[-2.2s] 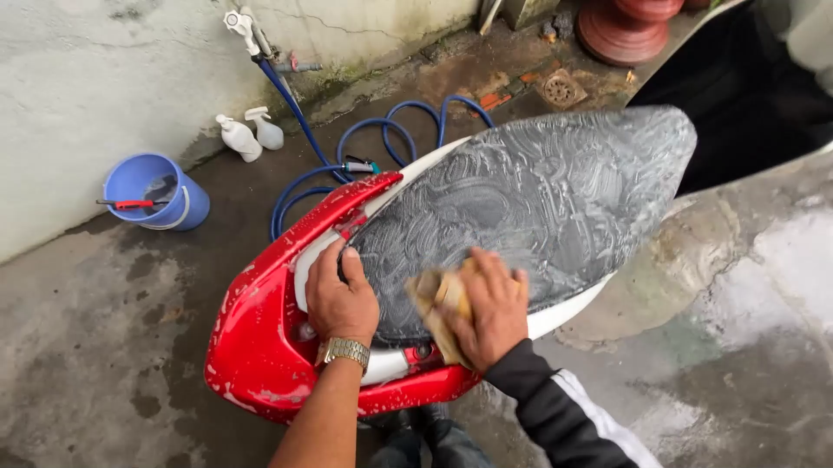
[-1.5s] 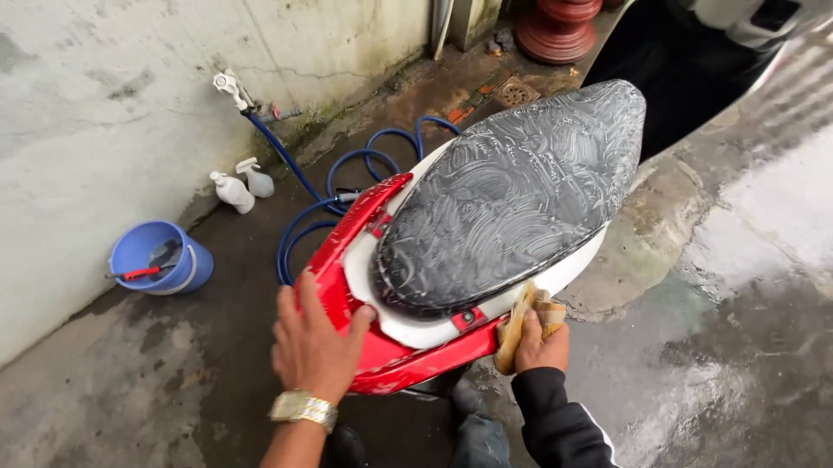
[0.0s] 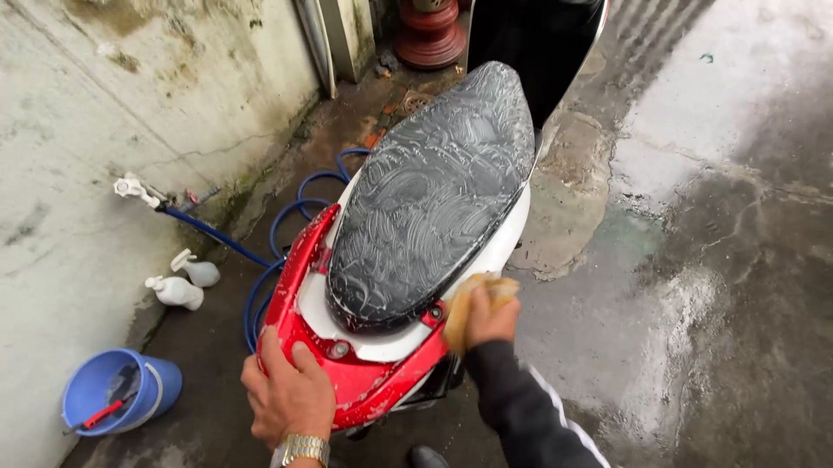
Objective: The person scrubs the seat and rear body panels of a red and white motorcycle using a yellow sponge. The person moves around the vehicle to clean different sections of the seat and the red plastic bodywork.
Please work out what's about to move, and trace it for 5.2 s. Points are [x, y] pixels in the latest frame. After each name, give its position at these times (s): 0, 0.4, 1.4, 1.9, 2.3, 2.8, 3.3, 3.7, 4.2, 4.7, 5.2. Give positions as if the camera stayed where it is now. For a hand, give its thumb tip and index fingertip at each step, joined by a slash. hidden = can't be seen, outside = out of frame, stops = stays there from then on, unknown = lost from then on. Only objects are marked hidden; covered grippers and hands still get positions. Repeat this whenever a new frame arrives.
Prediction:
yellow sponge: [471, 304] [451, 334] [332, 375] [286, 363] [276, 344] [285, 345] [305, 325] [291, 324] [301, 257] [320, 225] [308, 241]
left hand: [295, 347]/[268, 331] [315, 343]/[265, 332] [283, 349]/[265, 326] [265, 360]/[282, 347] [260, 340]/[277, 355] [268, 297]/[254, 280] [295, 301]/[273, 283] [288, 294]/[290, 308] [300, 239]/[316, 252] [314, 201]/[325, 226] [315, 213]/[320, 230]
right hand: [481, 289]/[492, 295] [458, 312]/[471, 308] [326, 368]/[352, 339] [277, 373]/[314, 340] [273, 342]/[316, 332] [302, 410]/[327, 333] [296, 414]/[346, 356] [312, 351]/[316, 341] [307, 354]/[334, 329] [255, 362]/[316, 321] [268, 386]/[314, 323]

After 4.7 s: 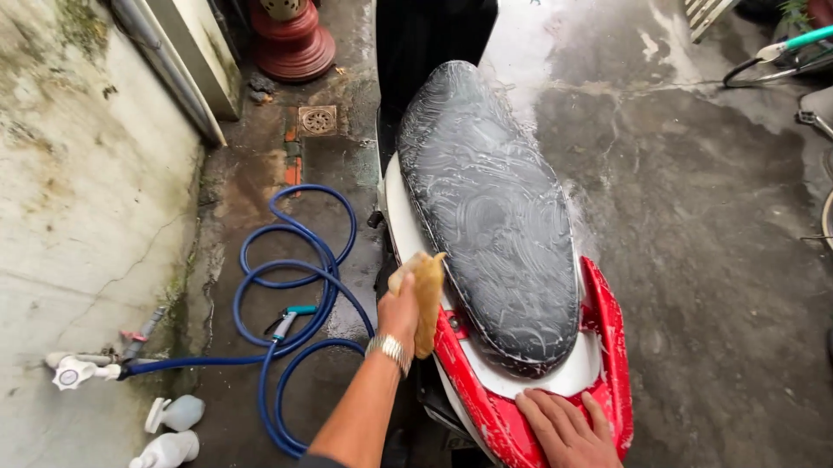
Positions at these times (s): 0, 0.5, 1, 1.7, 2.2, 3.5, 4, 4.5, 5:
yellow sponge: [423, 296] [437, 320] [427, 317] [442, 357] [500, 427] [605, 433] outside outside outside
left hand: [408, 276]/[422, 295] [433, 288]/[433, 302] [417, 290]/[430, 298] [424, 331]/[424, 344] [497, 393]/[426, 368] [554, 410]/[541, 401] [566, 418]/[540, 401] [568, 418]/[542, 400] [561, 415]/[545, 405]
right hand: outside/[523, 394] outside/[520, 396] outside/[521, 398] outside/[533, 390] outside/[566, 402] [606, 448]/[605, 454] outside [579, 458]/[614, 437] outside

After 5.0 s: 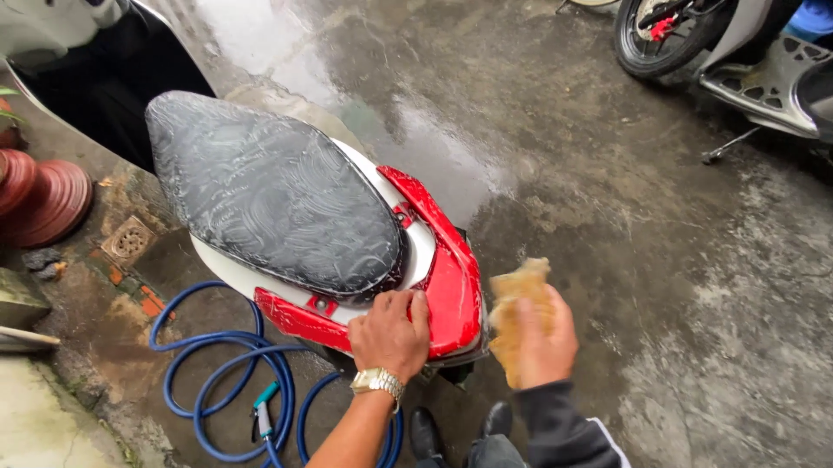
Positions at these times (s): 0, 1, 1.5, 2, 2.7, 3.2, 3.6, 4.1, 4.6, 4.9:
yellow sponge: [518, 312] [459, 278] [452, 255] [414, 207] [469, 259] [451, 304] [335, 339] [332, 338] [317, 324] [295, 316]
left hand: [420, 296]/[416, 298] [416, 299]/[414, 302] [414, 298]/[414, 299] [427, 299]/[414, 300] [402, 300]/[401, 292] [349, 358]/[336, 337] [334, 371]/[338, 355] [326, 332]/[315, 350] [287, 330]/[276, 344] [284, 306]/[282, 322]
right hand: [524, 301]/[541, 287] [459, 271]/[482, 255] [447, 249]/[464, 243] [410, 200]/[425, 189] [465, 250]/[477, 238] [451, 318]/[458, 286] [344, 360]/[336, 333] [366, 376]/[329, 324] [374, 283]/[352, 237] [367, 289]/[346, 238]

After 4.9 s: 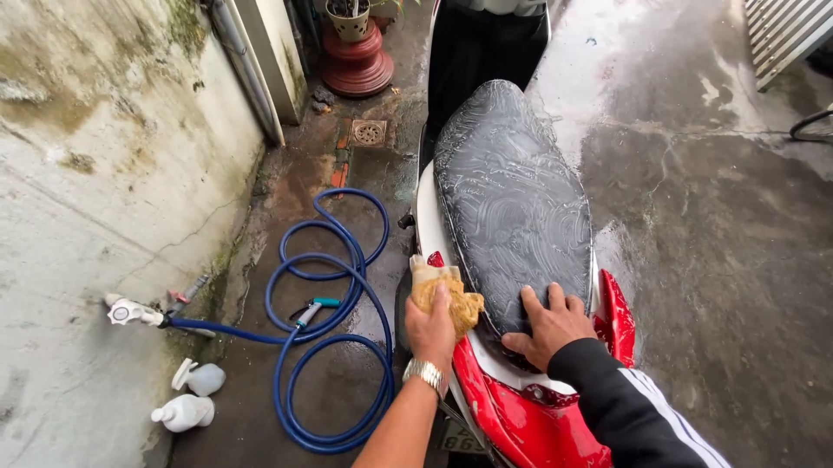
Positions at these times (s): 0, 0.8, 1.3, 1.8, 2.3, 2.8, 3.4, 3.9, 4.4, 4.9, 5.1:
yellow sponge: [445, 298] [430, 243] [428, 209] [425, 201] [424, 190] [423, 212] [424, 245] [426, 251] [426, 232] [436, 188] [482, 188]
left hand: [451, 286]/[430, 290] [434, 231]/[420, 230] [427, 197]/[419, 202] [424, 187]/[421, 201] [423, 178]/[426, 189] [423, 197]/[423, 208] [422, 227]/[429, 239] [422, 233]/[435, 241] [427, 219]/[429, 229] [441, 174]/[444, 181] [496, 190]/[497, 161]
right hand: [502, 339]/[526, 288] [477, 286]/[517, 238] [467, 286]/[530, 233] [462, 295]/[530, 236] [456, 294]/[526, 229] [465, 297]/[534, 238] [464, 266]/[530, 220] [457, 254]/[522, 210] [458, 262]/[526, 215] [456, 287]/[526, 231] [453, 288]/[530, 228]

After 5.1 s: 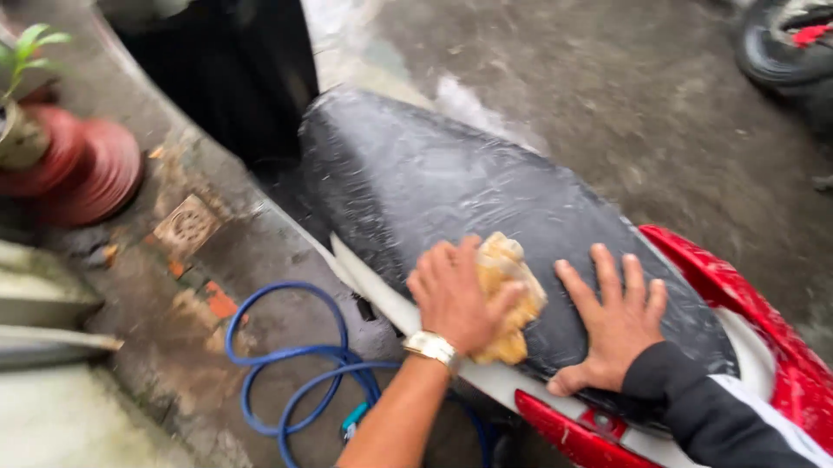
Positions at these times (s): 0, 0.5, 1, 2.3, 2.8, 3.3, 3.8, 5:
yellow sponge: [502, 296] [511, 247] [518, 251] [587, 271] [562, 292] [522, 262] [502, 224] [517, 145]
left hand: [522, 286]/[475, 242] [537, 256]/[514, 212] [549, 254]/[528, 212] [624, 271]/[596, 235] [602, 297]/[574, 254] [558, 266]/[524, 225] [532, 219]/[505, 188] [540, 126]/[518, 139]
right hand: [555, 397]/[562, 267] [550, 397]/[568, 253] [541, 389]/[572, 249] [652, 411]/[707, 321] [649, 402]/[707, 312] [640, 399]/[703, 312] [630, 402]/[696, 323] [504, 262]/[643, 292]

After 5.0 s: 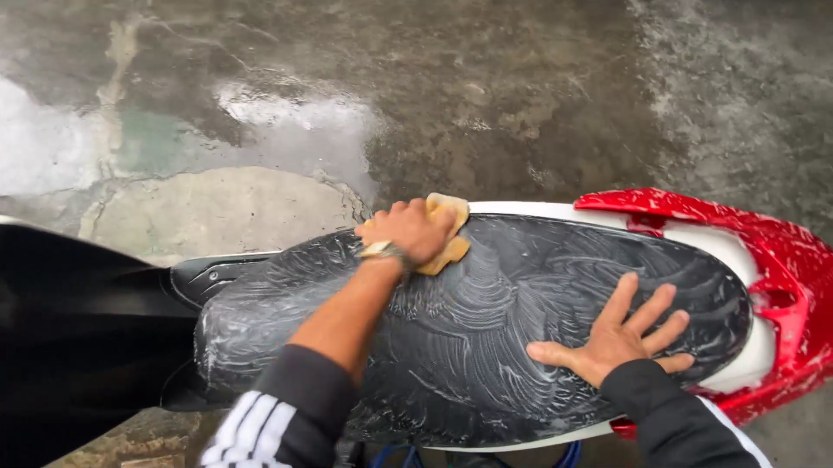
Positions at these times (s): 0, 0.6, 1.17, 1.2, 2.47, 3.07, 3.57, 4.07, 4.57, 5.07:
yellow sponge: [436, 231] [519, 231] [435, 242] [434, 241] [264, 296] [209, 312] [259, 395] [320, 431] [360, 409] [321, 360]
left hand: [448, 211]/[424, 215] [543, 213]/[508, 209] [456, 237]/[425, 219] [451, 224]/[418, 220] [279, 274]/[260, 270] [197, 301]/[208, 296] [227, 403]/[216, 398] [291, 432]/[301, 414] [330, 424]/[344, 426] [336, 352]/[270, 358]
right hand: [523, 350]/[637, 280] [522, 348]/[636, 278] [522, 349]/[638, 279] [522, 349]/[638, 279] [537, 347]/[635, 289] [531, 341]/[626, 277] [531, 344]/[562, 293] [545, 342]/[576, 285] [544, 346]/[546, 312] [542, 339]/[620, 281]

